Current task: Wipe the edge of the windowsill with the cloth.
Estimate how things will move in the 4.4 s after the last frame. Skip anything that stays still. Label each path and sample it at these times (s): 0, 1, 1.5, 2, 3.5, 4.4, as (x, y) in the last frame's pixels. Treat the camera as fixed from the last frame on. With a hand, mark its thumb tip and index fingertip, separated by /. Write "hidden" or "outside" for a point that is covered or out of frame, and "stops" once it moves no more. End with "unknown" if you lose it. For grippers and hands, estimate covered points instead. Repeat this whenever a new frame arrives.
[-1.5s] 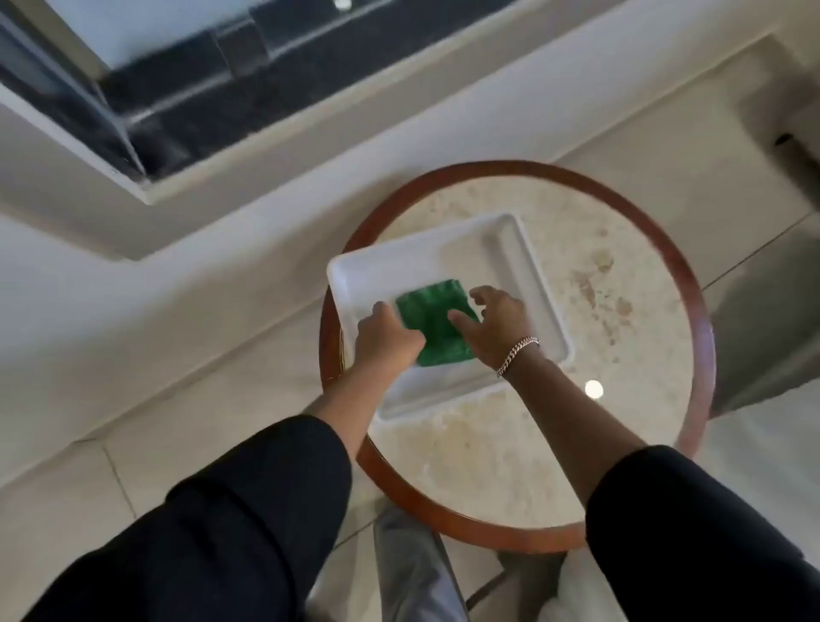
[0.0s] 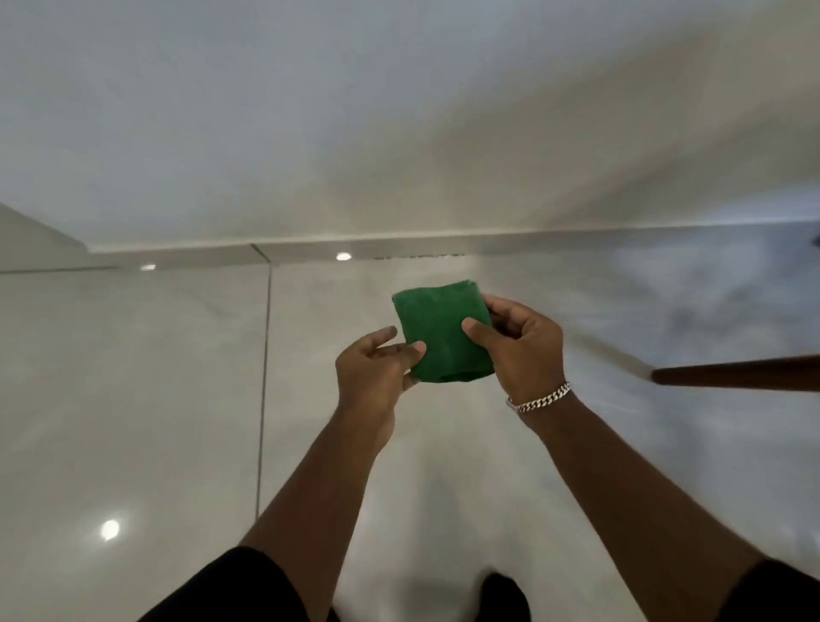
green cloth: (443, 332) (456, 270) (421, 284) (468, 283) (409, 284) (399, 280)
left hand: (422, 352)/(396, 334) (371, 304)/(345, 268) (372, 304)/(345, 266) (352, 318)/(326, 279) stops
right hand: (466, 327)/(475, 300) (436, 285)/(442, 268) (395, 293)/(406, 271) (441, 284)/(451, 269) (381, 292)/(394, 270) (375, 294)/(379, 272)

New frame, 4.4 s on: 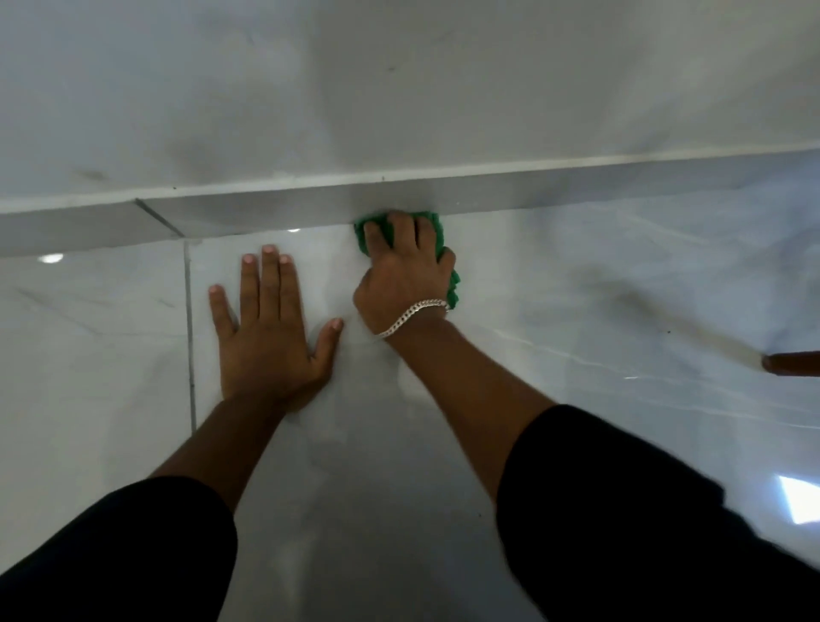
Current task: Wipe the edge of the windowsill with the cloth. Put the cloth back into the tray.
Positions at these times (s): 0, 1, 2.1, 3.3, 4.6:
green cloth: (407, 253) (523, 229) (499, 240) (403, 247) hidden
right hand: (373, 278)/(373, 241) (509, 248)/(495, 216) (470, 239)/(464, 227) (366, 253)/(363, 239) unknown

